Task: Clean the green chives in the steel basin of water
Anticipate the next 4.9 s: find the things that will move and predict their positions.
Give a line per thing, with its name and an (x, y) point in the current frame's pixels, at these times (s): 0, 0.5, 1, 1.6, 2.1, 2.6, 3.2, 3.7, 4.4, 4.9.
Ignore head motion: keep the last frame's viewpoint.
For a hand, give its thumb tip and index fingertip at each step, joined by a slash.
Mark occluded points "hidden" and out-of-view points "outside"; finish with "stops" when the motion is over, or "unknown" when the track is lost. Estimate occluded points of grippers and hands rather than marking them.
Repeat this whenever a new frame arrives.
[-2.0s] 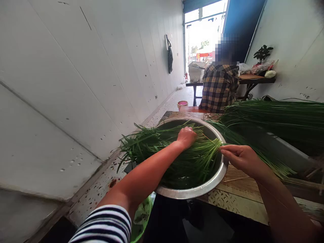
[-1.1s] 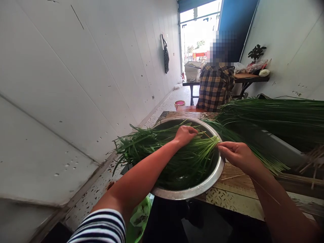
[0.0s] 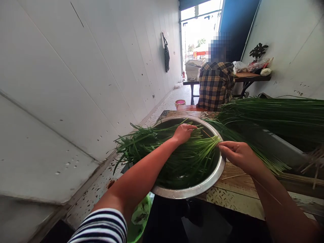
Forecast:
left hand: (192, 130)/(196, 128) (192, 130)/(196, 128) (193, 129)/(198, 128) (196, 128)/(199, 127) (201, 129)/(201, 129) (201, 130)/(203, 130) (204, 130)/(203, 130) stops

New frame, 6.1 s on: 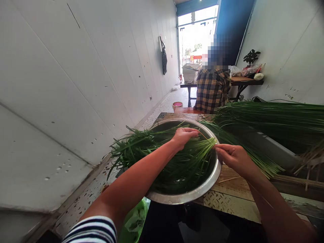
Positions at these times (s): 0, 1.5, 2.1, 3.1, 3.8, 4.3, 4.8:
left hand: (201, 133)/(199, 132) (201, 133)/(200, 132) (201, 133)/(200, 131) (201, 132)/(200, 130) (194, 135)/(199, 132) (189, 138)/(190, 135) (193, 137)/(193, 136)
right hand: (216, 149)/(210, 151) (215, 149)/(210, 150) (215, 149)/(210, 150) (216, 148)/(210, 150) (215, 146)/(211, 148) (213, 157)/(208, 156) (215, 150)/(211, 152)

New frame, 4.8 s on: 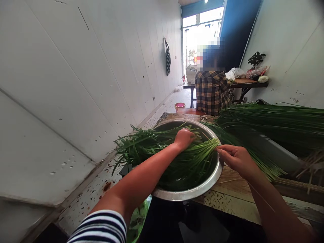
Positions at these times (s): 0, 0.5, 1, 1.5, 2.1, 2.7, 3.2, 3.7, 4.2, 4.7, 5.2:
left hand: (195, 138)/(195, 136) (201, 133)/(203, 134) (202, 132)/(203, 134) (201, 132)/(203, 133) (201, 132)/(203, 133) (202, 132)/(203, 133) (203, 133)/(204, 132) (205, 137)/(209, 137) (191, 131)/(193, 132) (201, 119)/(202, 120) (201, 132)/(202, 131)

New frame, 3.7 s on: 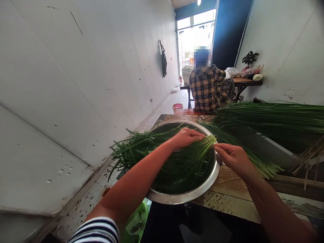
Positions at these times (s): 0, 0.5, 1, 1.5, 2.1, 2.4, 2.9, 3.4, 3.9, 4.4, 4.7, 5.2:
left hand: (202, 137)/(205, 137) (188, 132)/(190, 133) (197, 120)/(198, 121) (198, 133)/(199, 132) (199, 134)/(199, 132) (198, 133)/(199, 132) (198, 133)/(198, 132) (198, 134)/(198, 132) (202, 137)/(205, 136) (179, 132)/(182, 130) (182, 133)/(183, 131) (193, 132)/(195, 132)

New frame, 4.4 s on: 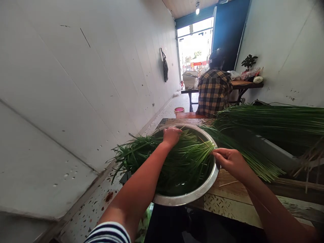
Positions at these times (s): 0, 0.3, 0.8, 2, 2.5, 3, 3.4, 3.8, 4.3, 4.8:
left hand: (180, 135)/(182, 133) (182, 136)/(184, 134) (192, 136)/(195, 135) (196, 137)/(199, 135) (196, 137)/(198, 135) (195, 136)/(198, 134) (195, 137)/(198, 134) (196, 137)/(198, 134) (197, 137)/(199, 134) (188, 135)/(189, 133)

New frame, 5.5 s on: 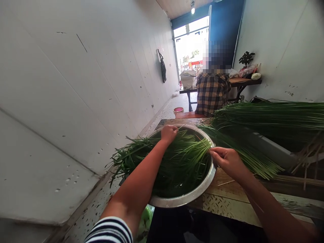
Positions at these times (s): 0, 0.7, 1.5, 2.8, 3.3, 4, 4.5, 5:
left hand: (179, 131)/(180, 131) (196, 137)/(195, 135) (196, 138)/(196, 135) (185, 136)/(187, 136) (194, 134)/(197, 133) (194, 137)/(196, 135) (193, 137)/(195, 134) (197, 141)/(200, 139)

